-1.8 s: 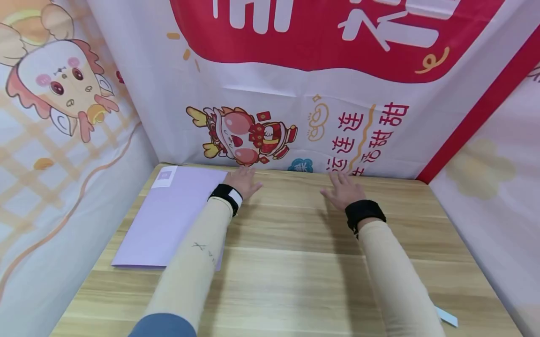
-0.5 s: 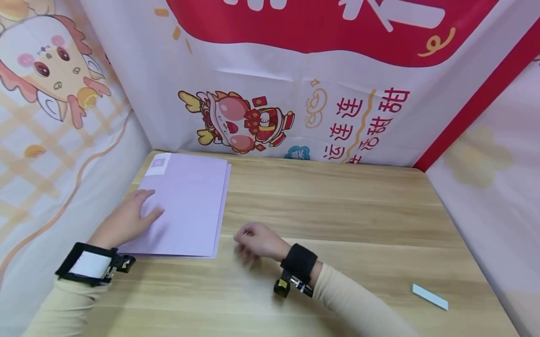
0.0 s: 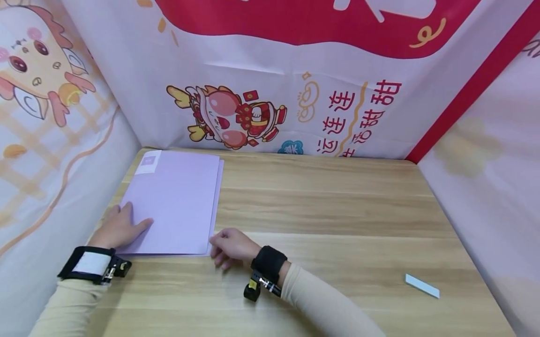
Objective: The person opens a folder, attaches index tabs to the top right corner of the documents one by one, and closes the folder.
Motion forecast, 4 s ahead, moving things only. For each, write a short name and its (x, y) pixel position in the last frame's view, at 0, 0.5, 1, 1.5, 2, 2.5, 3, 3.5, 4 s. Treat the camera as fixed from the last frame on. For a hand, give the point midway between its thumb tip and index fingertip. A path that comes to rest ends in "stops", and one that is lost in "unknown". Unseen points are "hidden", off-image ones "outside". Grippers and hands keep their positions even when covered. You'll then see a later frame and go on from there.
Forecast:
lavender folder with documents: (171, 201) (171, 201) (173, 199) (176, 201) (188, 204) (221, 210) (260, 217) (288, 218) (294, 225)
left hand: (136, 211) (136, 212) (136, 211) (140, 211) (155, 216) (185, 224) (216, 233) (246, 242) (262, 244)
right hand: (207, 246) (200, 248) (200, 245) (204, 246) (221, 250) (256, 258) (301, 262) (324, 251) (296, 239)

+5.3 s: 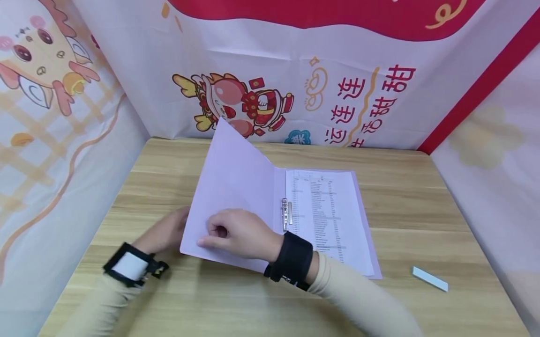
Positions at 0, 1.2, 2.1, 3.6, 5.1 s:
lavender folder with documents: (277, 211) (279, 214) (277, 214) (267, 219) (268, 215)
left hand: (198, 221) (172, 197) (193, 220) (201, 219) (260, 208)
right hand: (206, 242) (193, 257) (213, 233) (312, 210) (312, 210)

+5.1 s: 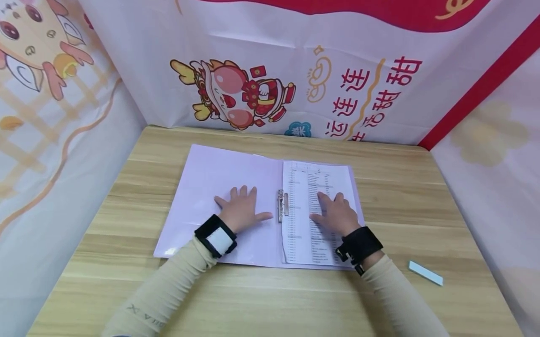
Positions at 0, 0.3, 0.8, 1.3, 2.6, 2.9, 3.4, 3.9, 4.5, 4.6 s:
light blue index tab pad: (425, 273) (425, 273) (425, 273) (425, 273) (425, 273) (425, 268) (425, 270) (424, 268) (421, 257) (421, 255)
left hand: (259, 201) (269, 209) (272, 213) (286, 220) unknown
right hand: (311, 204) (310, 204) (312, 203) (314, 204) (419, 263) (421, 274) (424, 276) (422, 274) (420, 263) (420, 261)

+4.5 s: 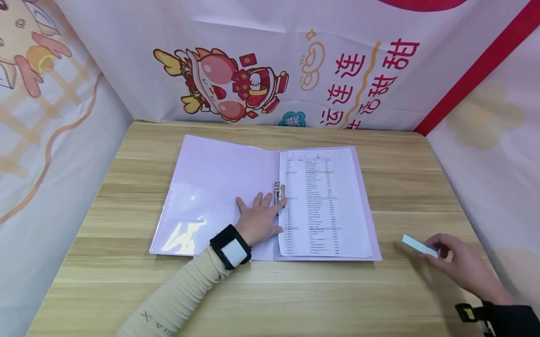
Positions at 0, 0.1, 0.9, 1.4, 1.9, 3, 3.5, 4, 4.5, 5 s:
light blue index tab pad: (419, 246) (419, 244) (378, 233) (342, 223) (321, 218) (312, 211) (312, 211) (312, 211) (309, 211) (308, 214)
left hand: (281, 213) (281, 213) (291, 214) (311, 214) (305, 212) (298, 208) (297, 207) (298, 208) (301, 208) (306, 215)
right hand: (418, 252) (418, 250) (379, 238) (342, 227) (319, 221) (314, 209) (317, 214) (318, 212) stops

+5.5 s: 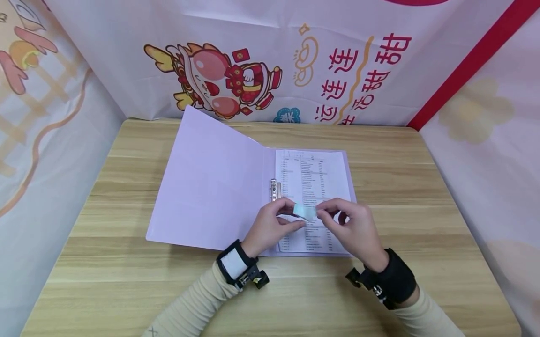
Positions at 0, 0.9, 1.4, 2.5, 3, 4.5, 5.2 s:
light blue index tab pad: (302, 212) (301, 217) (301, 217) (301, 219) (299, 220) (306, 265) (307, 275)
single light blue index tab: hidden (309, 218) (309, 218) (313, 221) (317, 220) (324, 214) (320, 217)
left hand: (299, 216) (303, 220) (301, 222) (301, 224) (301, 224) (304, 268) (302, 276)
right hand: (314, 212) (316, 218) (317, 217) (323, 221) (326, 219) (335, 214) (330, 216)

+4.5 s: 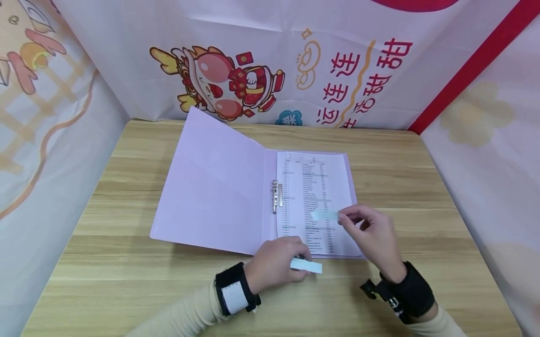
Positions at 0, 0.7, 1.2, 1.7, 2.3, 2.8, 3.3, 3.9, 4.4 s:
light blue index tab pad: (306, 266) (307, 276) (307, 277) (311, 277) (301, 278) stops
single light blue index tab: (325, 215) (321, 218) (322, 217) (326, 213) (343, 194) (351, 170) (349, 159) (348, 161) (348, 163)
left hand: (305, 268) (302, 277) (302, 280) (306, 271) (330, 207) (333, 160) (337, 156) (334, 179) (334, 181)
right hand: (336, 215) (331, 217) (331, 216) (336, 212) (351, 191) (359, 167) (356, 155) (352, 159) (349, 161)

